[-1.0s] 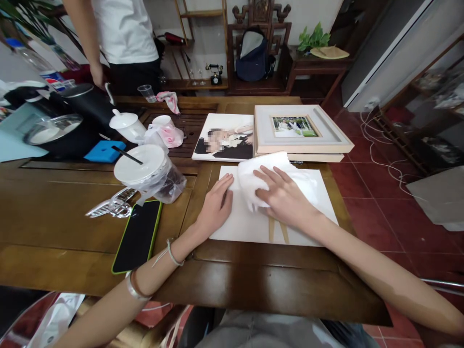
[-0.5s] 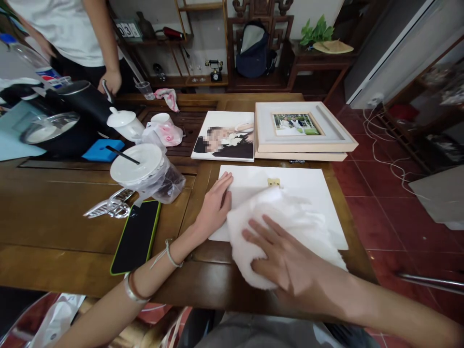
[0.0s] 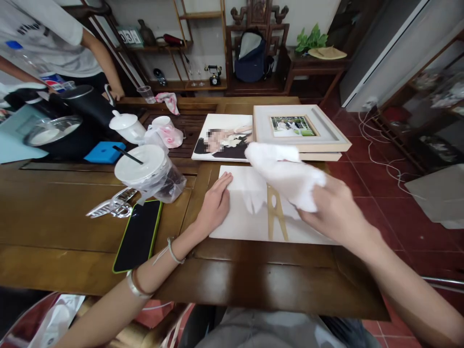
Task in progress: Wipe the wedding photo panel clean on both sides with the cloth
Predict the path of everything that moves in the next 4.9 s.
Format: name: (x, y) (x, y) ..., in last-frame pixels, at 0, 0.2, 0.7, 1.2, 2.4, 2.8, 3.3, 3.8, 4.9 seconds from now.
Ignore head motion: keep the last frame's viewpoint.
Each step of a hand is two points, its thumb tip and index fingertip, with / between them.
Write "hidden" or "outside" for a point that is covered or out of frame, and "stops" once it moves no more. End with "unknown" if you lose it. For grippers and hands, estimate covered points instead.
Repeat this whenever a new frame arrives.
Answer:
white cloth: (286, 176) (263, 174) (263, 226) (267, 156) (386, 208) (312, 180) (333, 238) (364, 165) (284, 248)
right hand: (299, 197)/(296, 202) (267, 196)/(256, 192) (263, 271)/(243, 263) (282, 187)/(278, 186) (403, 223)/(410, 232) (313, 203)/(309, 205) (356, 284)/(322, 273) (338, 189)/(352, 197) (314, 277)/(303, 277)

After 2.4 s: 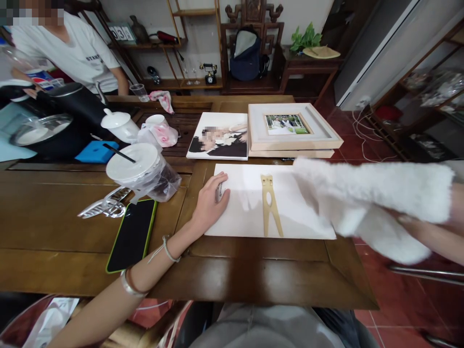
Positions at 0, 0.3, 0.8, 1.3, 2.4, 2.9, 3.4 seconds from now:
white cloth: (373, 201) (305, 176) (324, 232) (353, 160) (277, 243) (312, 202) (312, 201)
left hand: (228, 190)/(230, 178) (228, 189)/(230, 178) (228, 190)/(230, 178) (228, 190)/(230, 178) (223, 188)/(227, 176) (223, 188)/(219, 172) (216, 178)/(214, 170)
right hand: (389, 215)/(395, 224) (306, 199)/(302, 201) (345, 275)/(314, 266) (328, 184)/(341, 191) (306, 270)/(295, 271) (293, 238)/(307, 242) (290, 245)/(298, 236)

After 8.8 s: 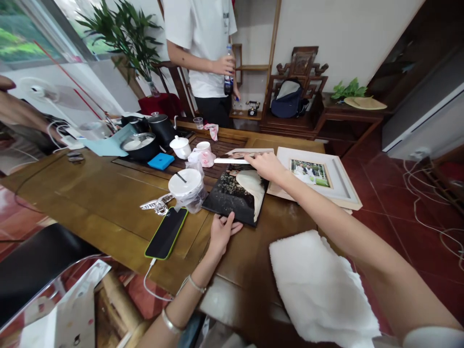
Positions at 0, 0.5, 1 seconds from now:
light wedding photo panel with couple close-up: (244, 157) (244, 166) (247, 166)
left hand: (233, 213)/(229, 213) (241, 192)/(238, 192) (229, 179)/(241, 181)
right hand: (255, 163)/(245, 156) (250, 183)/(242, 172) (251, 190)/(244, 176)

